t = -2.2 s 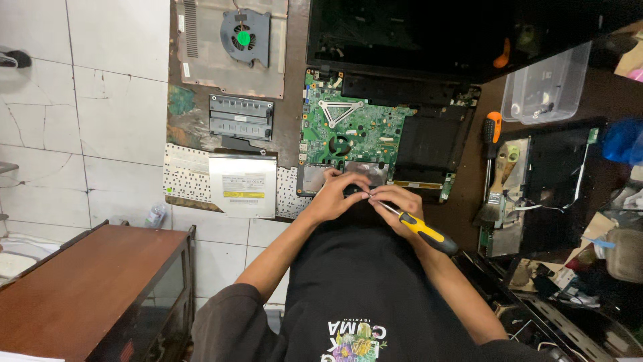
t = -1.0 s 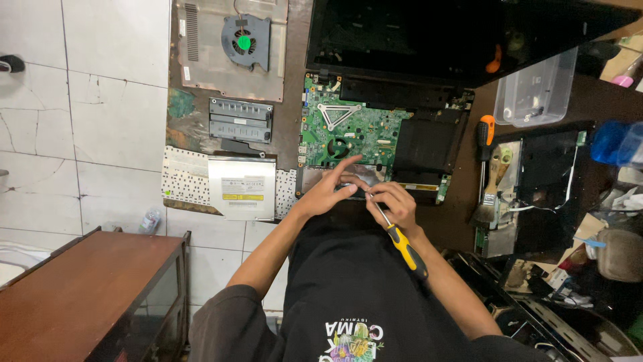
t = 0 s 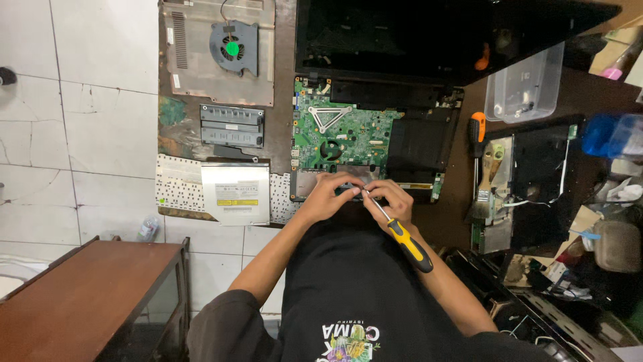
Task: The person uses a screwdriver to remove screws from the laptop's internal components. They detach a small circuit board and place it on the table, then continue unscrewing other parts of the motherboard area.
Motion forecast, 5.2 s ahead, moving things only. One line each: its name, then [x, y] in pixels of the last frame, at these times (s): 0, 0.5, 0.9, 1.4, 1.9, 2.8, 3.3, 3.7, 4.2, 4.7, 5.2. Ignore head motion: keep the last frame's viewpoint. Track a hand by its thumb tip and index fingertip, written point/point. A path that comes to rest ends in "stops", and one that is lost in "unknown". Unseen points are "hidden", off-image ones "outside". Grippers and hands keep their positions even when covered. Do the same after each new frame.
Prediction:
yellow and black screwdriver: [401, 233] [405, 232] [406, 230] [408, 217] [409, 222] [421, 210] [420, 210] [421, 212] [423, 215] [420, 213] [413, 208]
left hand: [360, 190]/[366, 184] [358, 196]/[362, 196] [358, 198]/[362, 197] [358, 198]/[363, 197] [358, 198]/[362, 197] [363, 203]/[363, 198] [358, 192]/[364, 198] [357, 187]/[364, 194] [344, 181]/[351, 170] [343, 181]/[352, 170] [345, 187]/[354, 184]
right hand: [363, 191]/[369, 198] [358, 199]/[365, 203] [356, 201]/[364, 203] [355, 197]/[365, 198] [372, 230]/[381, 194] [399, 195]/[385, 199] [399, 195]/[386, 200] [401, 196]/[388, 201] [404, 198]/[394, 205] [402, 197]/[404, 200] [393, 196]/[397, 200]

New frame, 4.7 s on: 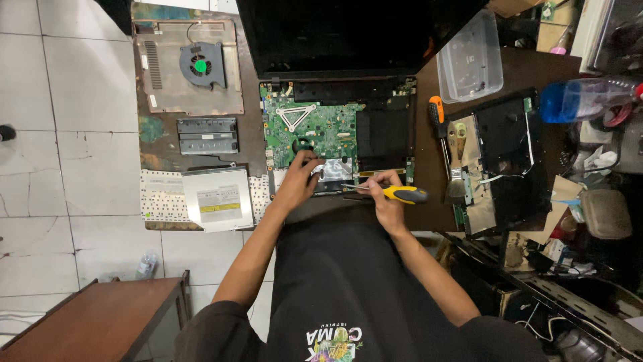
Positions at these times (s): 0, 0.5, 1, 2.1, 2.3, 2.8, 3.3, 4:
yellow and black screwdriver: [392, 192] [387, 192] [381, 195] [357, 196] [357, 193] [363, 187] [364, 199] [359, 200]
left hand: [318, 176]/[324, 164] [320, 179]/[327, 175] [322, 182]/[328, 175] [334, 195]/[340, 185] [348, 200]/[351, 184] [351, 192]/[351, 189] [355, 210]/[358, 186] [337, 194]/[345, 183]
right hand: [372, 179]/[376, 183] [367, 182]/[372, 187] [360, 185]/[366, 190] [336, 192]/[347, 194] [336, 193]/[348, 192] [373, 202]/[358, 177] [350, 197]/[369, 191] [355, 213]/[361, 191]

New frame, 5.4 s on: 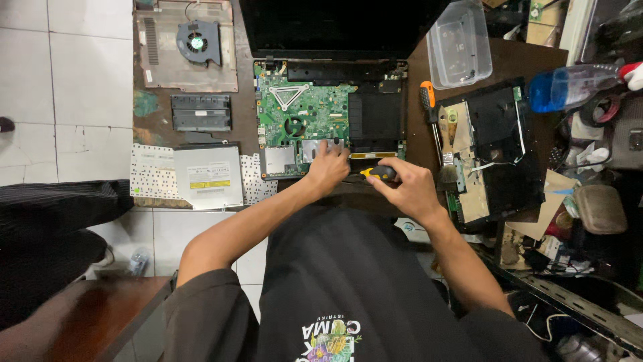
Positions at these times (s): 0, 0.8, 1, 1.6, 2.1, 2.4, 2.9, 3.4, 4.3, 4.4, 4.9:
yellow and black screwdriver: [372, 172] [376, 183] [377, 185] [380, 187] [378, 188] [377, 189] [377, 189] [400, 164] [397, 154] [395, 158] [395, 165]
left hand: [343, 164]/[343, 166] [339, 165]/[340, 164] [342, 164]/[343, 162] [338, 169]/[341, 165] [342, 169]/[343, 168] [343, 166]/[342, 164] [343, 167]/[343, 162] [337, 146]/[333, 141] [349, 154]/[349, 151] [347, 158]/[347, 154] [342, 160]/[342, 156]
right hand: [370, 179]/[378, 165] [374, 190]/[382, 176] [375, 193]/[382, 178] [379, 194]/[385, 180] [377, 195]/[382, 181] [376, 197]/[381, 182] [375, 196]/[380, 182] [406, 169]/[417, 161] [415, 158]/[417, 154] [412, 164]/[414, 158] [408, 171]/[412, 165]

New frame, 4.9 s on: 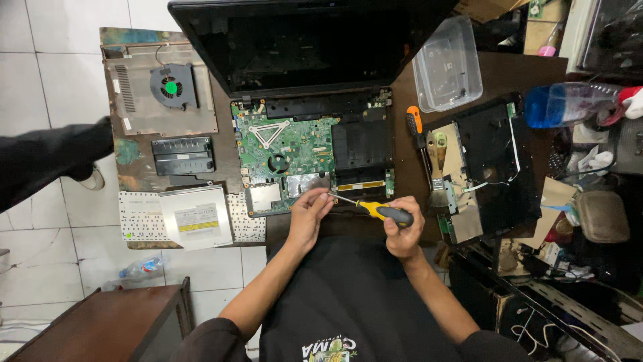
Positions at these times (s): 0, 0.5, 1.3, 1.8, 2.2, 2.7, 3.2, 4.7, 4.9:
yellow and black screwdriver: [375, 209] [372, 216] [378, 175] [364, 176] [358, 177] [353, 176] [354, 177] [341, 168] [344, 164]
left hand: [326, 195]/[326, 189] [330, 197]/[329, 190] [335, 172]/[337, 156] [330, 174]/[333, 156] [328, 172]/[333, 156] [327, 176]/[331, 160] [329, 171]/[332, 158] [338, 167]/[336, 145] [349, 173]/[348, 148]
right hand: [387, 218]/[393, 208] [360, 219]/[369, 207] [368, 175]/[374, 168] [352, 176]/[360, 168] [346, 177]/[353, 169] [343, 176]/[350, 167] [343, 177]/[350, 168] [338, 180]/[333, 156] [341, 161]/[359, 155]

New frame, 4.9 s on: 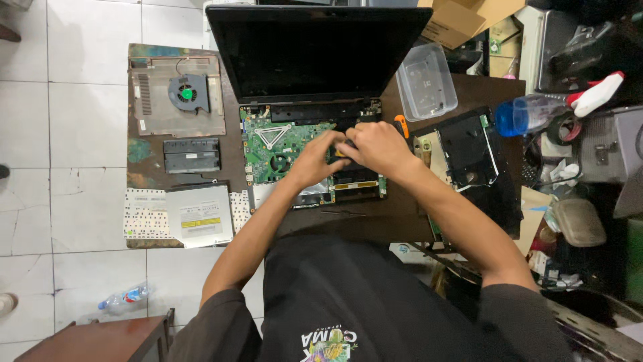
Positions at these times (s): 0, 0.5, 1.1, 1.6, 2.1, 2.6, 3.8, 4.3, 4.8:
left hand: [347, 163]/[346, 139] [346, 162]/[343, 134] [349, 157]/[342, 127] [344, 160]/[348, 136] [345, 159]/[346, 127] [351, 157]/[346, 134] [348, 168]/[348, 160] [361, 155]/[354, 154] [355, 156]/[348, 152]
right hand: [340, 148]/[356, 143] [339, 153]/[352, 142] [342, 148]/[359, 143] [348, 154]/[355, 141] [353, 152]/[347, 144] [350, 153]/[357, 147] [333, 159]/[346, 158] [347, 151]/[349, 146] [342, 150]/[351, 145]

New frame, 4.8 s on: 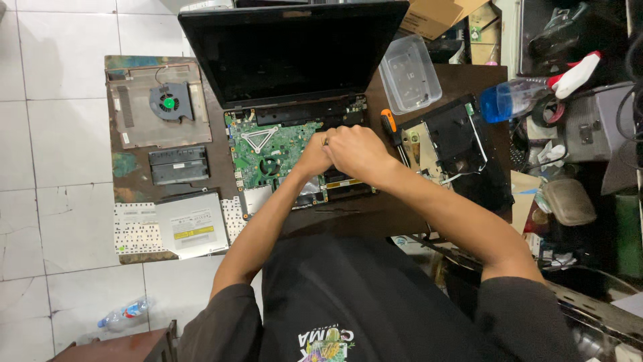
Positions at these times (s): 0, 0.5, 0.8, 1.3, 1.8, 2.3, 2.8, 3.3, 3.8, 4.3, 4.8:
yellow and black screwdriver: [328, 144] [374, 150] [405, 189] [454, 195] [452, 188] [458, 187] [456, 192] [455, 187] [454, 183] stops
left hand: [343, 153]/[337, 149] [303, 170]/[303, 160] [369, 202]/[373, 186] [399, 211]/[402, 198] [391, 203]/[389, 197] [405, 209]/[401, 207] [393, 189]/[390, 186] [391, 185]/[388, 180] [393, 181]/[389, 176] [397, 178]/[395, 173] [398, 178]/[395, 173]
right hand: [330, 149]/[338, 143] [385, 153]/[391, 143] [420, 184]/[419, 180] [448, 196]/[442, 193] [443, 188]/[441, 187] [452, 185]/[448, 184] [450, 191]/[447, 186] [452, 187]/[448, 182] [456, 184]/[448, 178] [461, 179]/[452, 175] [461, 180]/[453, 174]

